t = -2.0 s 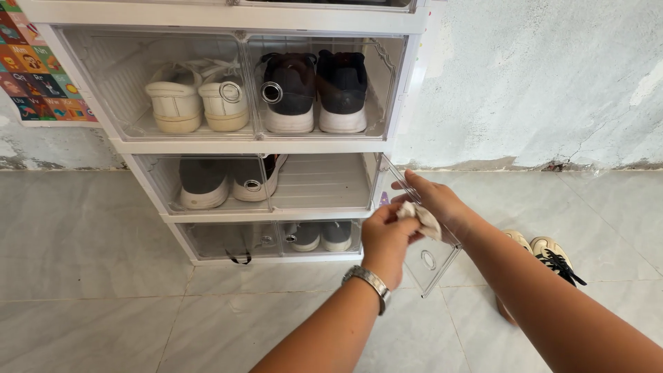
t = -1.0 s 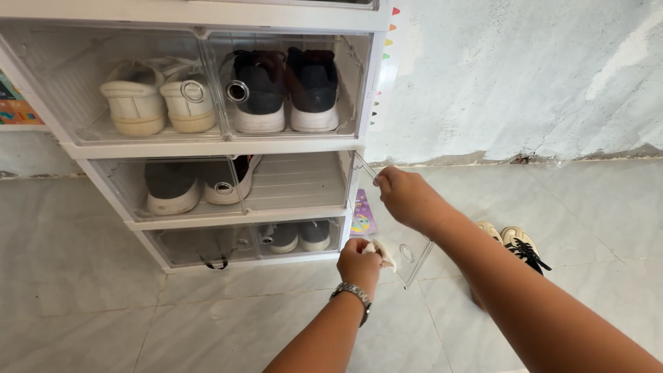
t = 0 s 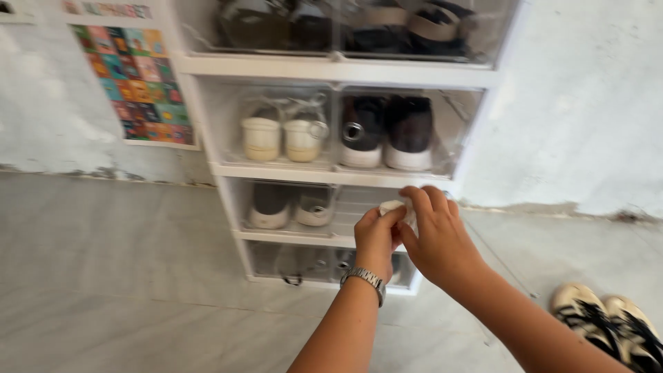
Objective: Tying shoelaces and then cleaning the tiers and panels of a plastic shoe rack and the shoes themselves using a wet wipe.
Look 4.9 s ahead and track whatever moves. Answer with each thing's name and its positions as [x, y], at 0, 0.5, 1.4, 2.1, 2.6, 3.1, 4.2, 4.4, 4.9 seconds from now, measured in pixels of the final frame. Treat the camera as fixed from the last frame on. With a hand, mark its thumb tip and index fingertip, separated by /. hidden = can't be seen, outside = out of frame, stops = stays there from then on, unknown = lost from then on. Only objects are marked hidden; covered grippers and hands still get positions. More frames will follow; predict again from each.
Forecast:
white wet wipe: [397, 209] [297, 197] [278, 197] [318, 232] [212, 254] [216, 218] [222, 200] [223, 198] [225, 193]
clear plastic rack door: [282, 207] [282, 207] [280, 201] [274, 208] [215, 215] [205, 222] [196, 221] [198, 218] [193, 220]
left hand: [401, 209]/[400, 207] [265, 240]/[266, 236] [270, 223]/[262, 208] [281, 200]/[266, 191] [208, 210]/[209, 196] [188, 220]/[199, 220] [178, 215]/[189, 223] stops
right hand: [401, 228]/[403, 193] [308, 242]/[296, 217] [289, 230]/[275, 207] [334, 226]/[324, 223] [210, 255]/[208, 232] [210, 227]/[216, 216] [217, 202]/[223, 195] [182, 253]/[188, 237] [218, 200]/[226, 191]

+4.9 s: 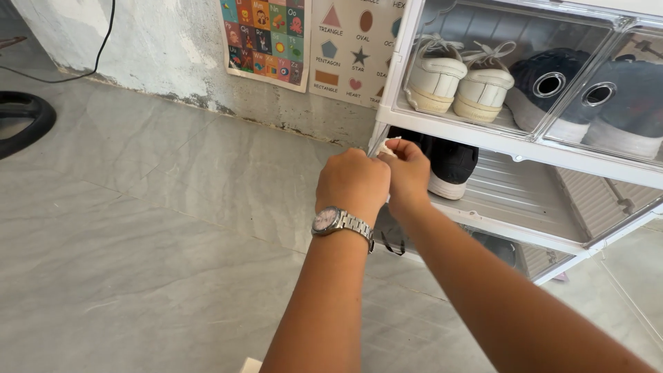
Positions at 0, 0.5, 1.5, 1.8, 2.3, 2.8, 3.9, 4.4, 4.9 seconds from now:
white wet wipe: [386, 149] [359, 221] [391, 150] [377, 189] [394, 234] [464, 208] [523, 268] [521, 316] [519, 361]
clear plastic rack door: [373, 174] [372, 174] [371, 171] [369, 173] [374, 179] [330, 207] stops
black sneaker with orange stripes: [406, 139] [406, 139] [406, 139] [406, 139] [406, 139] [421, 158] [471, 187] [455, 306] [431, 348]
black sneaker with orange stripes: [452, 169] [452, 169] [452, 169] [452, 169] [452, 169] [446, 177] [495, 205] [458, 280] [433, 338]
left hand: [370, 162]/[365, 174] [357, 168]/[363, 174] [367, 161]/[367, 162] [366, 163]/[365, 163] [378, 162]/[368, 157] [424, 183]/[411, 148] [452, 210]/[432, 189] [424, 360]/[400, 337] outside
right hand: [379, 155]/[385, 147] [350, 220]/[351, 203] [384, 152]/[387, 142] [372, 195]/[374, 185] [413, 227]/[402, 226] [459, 183]/[499, 160] [504, 234]/[527, 215] outside/[493, 345] outside

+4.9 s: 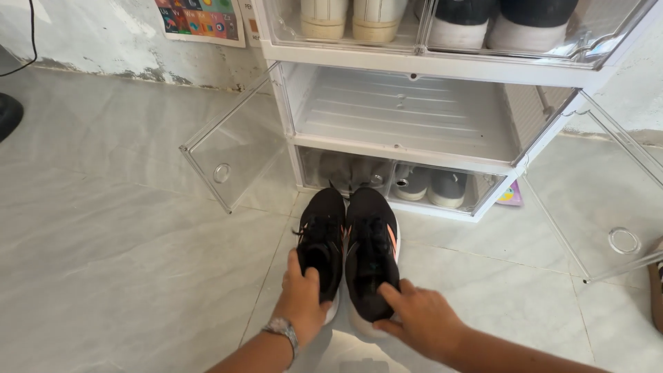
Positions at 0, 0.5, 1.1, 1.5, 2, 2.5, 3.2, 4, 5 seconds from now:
white wet wipe: [429, 256] [436, 295] [436, 240] [415, 236] [404, 284] [417, 220] [399, 263] [398, 276] [460, 236]
black sneaker with orange stripes: [371, 254] [373, 261] [390, 254] [391, 261] [392, 259] [389, 257] [387, 255] [388, 252] [406, 250]
left hand: [331, 306]/[314, 284] [403, 292]/[379, 296] [390, 283]/[387, 273] [388, 276]/[375, 295] [386, 266]/[372, 291] [386, 264]/[372, 292] [381, 261]/[372, 285] [381, 259]/[373, 286] [414, 325]/[414, 316]
right hand: [378, 325]/[389, 293] [415, 276]/[424, 283] [437, 243]/[436, 232] [423, 234]/[416, 225] [406, 293]/[405, 281] [417, 221]/[416, 215] [408, 271]/[403, 264] [409, 281]/[402, 274] [457, 240]/[457, 230]

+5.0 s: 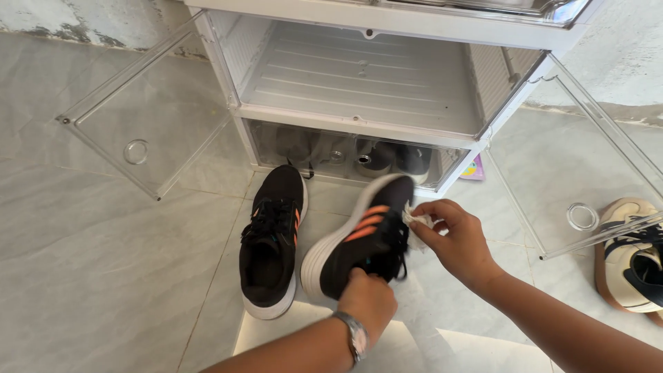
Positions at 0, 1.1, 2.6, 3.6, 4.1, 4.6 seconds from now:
white wet wipe: [417, 223] [418, 202] [412, 174] [374, 193] [382, 203] [324, 183]
black sneaker with orange stripes: [363, 238] [396, 267] [376, 236] [356, 240] [350, 249] [350, 249]
left hand: [369, 317]/[371, 307] [371, 324]/[405, 304] [361, 287]/[363, 279] [342, 315]/[321, 285] [337, 295]/[321, 254] [296, 252]/[260, 213]
right hand: [414, 227]/[415, 217] [420, 209]/[416, 195] [419, 184]/[410, 174] [385, 201]/[378, 188] [401, 216]/[384, 202] [342, 196]/[331, 182]

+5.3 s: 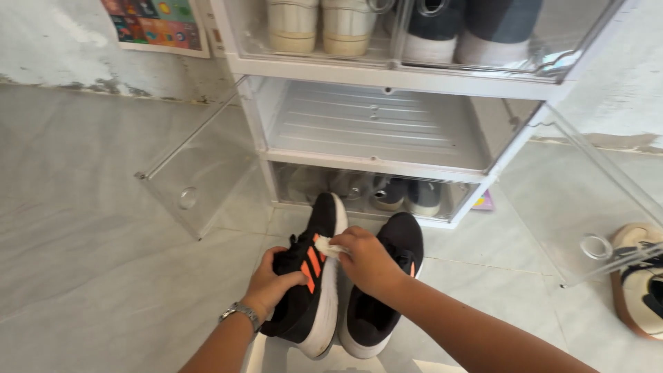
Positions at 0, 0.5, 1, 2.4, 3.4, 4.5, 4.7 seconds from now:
white wet wipe: [328, 247] [319, 226] [299, 282] [339, 228] [299, 244] [405, 234] [422, 252]
black sneaker with orange stripes: [311, 278] [307, 278] [302, 274] [287, 277] [277, 287] [324, 282] [343, 276]
left hand: [304, 277]/[288, 251] [310, 260]/[283, 266] [298, 258]/[279, 265] [291, 318]/[305, 292] [287, 333]/[304, 308] [335, 288]/[322, 260] [360, 292]/[357, 264]
right hand: [340, 256]/[329, 244] [335, 236]/[324, 225] [316, 293]/[303, 282] [351, 233]/[342, 223] [313, 252]/[303, 246] [421, 240]/[410, 231] [435, 258]/[423, 248]

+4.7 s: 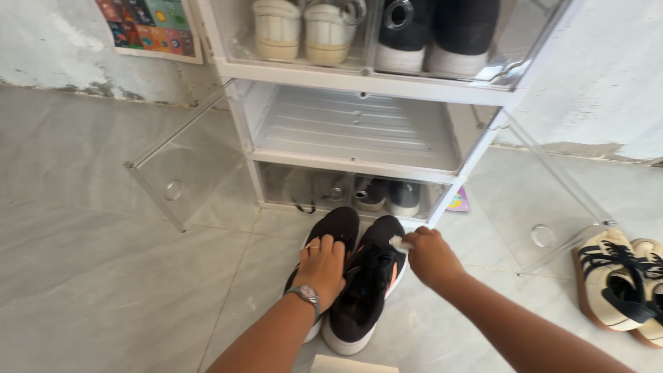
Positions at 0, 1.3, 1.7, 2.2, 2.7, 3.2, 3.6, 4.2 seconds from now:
white wet wipe: [400, 243] [405, 265] stops
black sneaker with orange stripes: [326, 264] [315, 276] [314, 271] [292, 228] [290, 144] [300, 136] [308, 126] [291, 116]
black sneaker with orange stripes: [366, 285] [365, 284] [367, 266] [372, 223] [360, 161] [354, 142] [361, 143] [344, 129]
left hand: [342, 279]/[340, 253] [279, 330]/[296, 307] [306, 299]/[308, 273] [311, 248]/[302, 210] [297, 185]/[304, 164] [306, 180]/[312, 152] [333, 167]/[289, 133] [310, 140]/[272, 112]
right hand: [412, 250]/[402, 241] [343, 329]/[346, 305] [363, 261]/[367, 252] [358, 211]/[378, 180] [354, 181]/[369, 144] [348, 153]/[361, 106] [344, 171]/[377, 125] [337, 133]/[370, 113]

